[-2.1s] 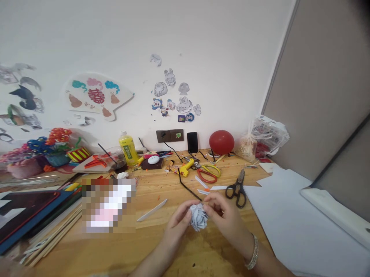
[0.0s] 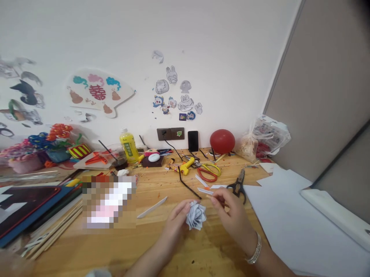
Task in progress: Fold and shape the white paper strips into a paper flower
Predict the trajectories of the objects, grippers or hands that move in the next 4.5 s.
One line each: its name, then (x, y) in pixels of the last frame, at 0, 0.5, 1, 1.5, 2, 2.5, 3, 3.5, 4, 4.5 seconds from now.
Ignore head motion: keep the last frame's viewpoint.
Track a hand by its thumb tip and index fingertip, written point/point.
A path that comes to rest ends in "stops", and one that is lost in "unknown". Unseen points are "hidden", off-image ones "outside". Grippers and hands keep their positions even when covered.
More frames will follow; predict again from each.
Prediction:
white paper flower: (195, 215) (195, 223) (196, 226) (195, 224) (194, 226) (193, 225) (194, 228) (196, 229) (192, 220) (194, 222)
thin wooden stick: (220, 200) (210, 215) (211, 215) (211, 207) (215, 211) stops
left hand: (192, 204)/(197, 203) (195, 205)/(198, 216) (197, 207)/(200, 219) (194, 205)/(199, 217) (195, 204)/(198, 219) (194, 203)/(197, 218) (198, 207)/(200, 222) (197, 207)/(199, 222) (189, 201)/(196, 210) (192, 203)/(196, 213)
right hand: (211, 198)/(211, 205) (198, 213)/(205, 218) (200, 215)/(204, 217) (202, 208)/(203, 209) (198, 219)/(201, 224) (197, 219)/(202, 219) (195, 221)/(207, 229) (197, 216)/(208, 226) (199, 216)/(207, 221) (198, 217)/(205, 222)

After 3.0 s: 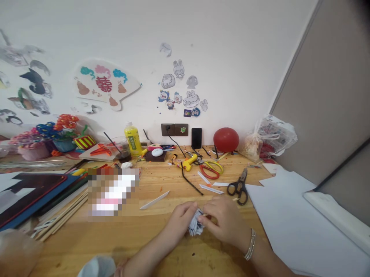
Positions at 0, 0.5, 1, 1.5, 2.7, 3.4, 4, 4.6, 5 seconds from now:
white paper flower: (196, 222) (197, 223) (194, 214) (195, 216) (195, 217) (197, 218) (194, 214) (196, 218) (194, 215)
left hand: (200, 202)/(201, 217) (199, 202)/(201, 217) (192, 196)/(198, 205) (195, 198)/(198, 208) (195, 198)/(198, 209) (197, 200)/(200, 211) (194, 196)/(197, 207) (197, 200)/(199, 211) (194, 197)/(197, 207)
right hand: (197, 215)/(208, 224) (199, 210)/(209, 221) (201, 211)/(208, 216) (200, 212)/(206, 217) (202, 214)/(206, 216) (199, 211)/(210, 225) (197, 213)/(204, 219) (199, 214)/(209, 228) (202, 208)/(212, 216)

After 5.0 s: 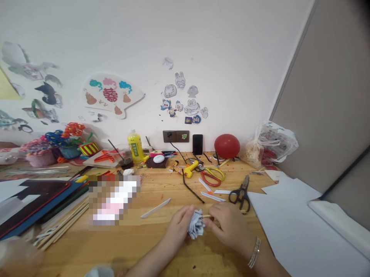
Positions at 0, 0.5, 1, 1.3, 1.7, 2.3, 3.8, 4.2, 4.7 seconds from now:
right hand: (203, 217)/(214, 225) (201, 221)/(210, 225) (201, 217)/(214, 235) (202, 212)/(214, 232) (202, 224)/(210, 225) (199, 222)/(206, 227) (202, 219)/(212, 233) (201, 215)/(217, 233) (198, 224)/(207, 227)

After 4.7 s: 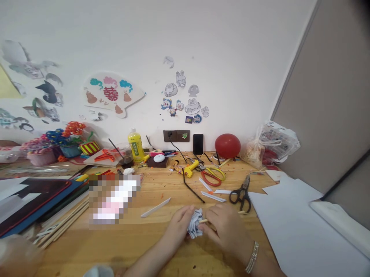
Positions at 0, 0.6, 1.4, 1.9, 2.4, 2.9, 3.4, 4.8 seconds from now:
white paper flower: (195, 223) (196, 224) (195, 209) (197, 209) (199, 212) (196, 207) (196, 212) (196, 214)
thin wooden stick: (222, 217) (220, 213) (217, 209) (224, 212) (223, 212) (222, 212) (216, 214) (217, 212)
left hand: (196, 206)/(200, 216) (198, 208)/(201, 218) (190, 200)/(195, 199) (194, 207)/(199, 197) (194, 210)/(199, 199) (190, 201)/(195, 193) (192, 201)/(198, 200) (195, 203)/(198, 205)
right hand: (198, 224)/(207, 227) (199, 219)/(210, 234) (208, 205)/(211, 218) (205, 208)/(211, 219) (205, 206)/(216, 228) (210, 206)/(215, 220) (207, 215)/(201, 214) (201, 215)/(199, 219)

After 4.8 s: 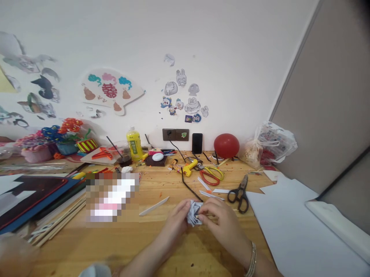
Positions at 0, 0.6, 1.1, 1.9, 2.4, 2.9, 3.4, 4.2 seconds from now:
thin wooden stick: (215, 211) (218, 209) (219, 208) (213, 213) (209, 214) stops
left hand: (194, 202)/(197, 204) (194, 202)/(198, 203) (188, 197)/(193, 197) (189, 199)/(195, 198) stops
right hand: (199, 214)/(198, 218) (198, 213)/(199, 220) (207, 208)/(201, 210) (201, 211)/(198, 214) (202, 216)/(194, 212) (199, 216)/(197, 220) stops

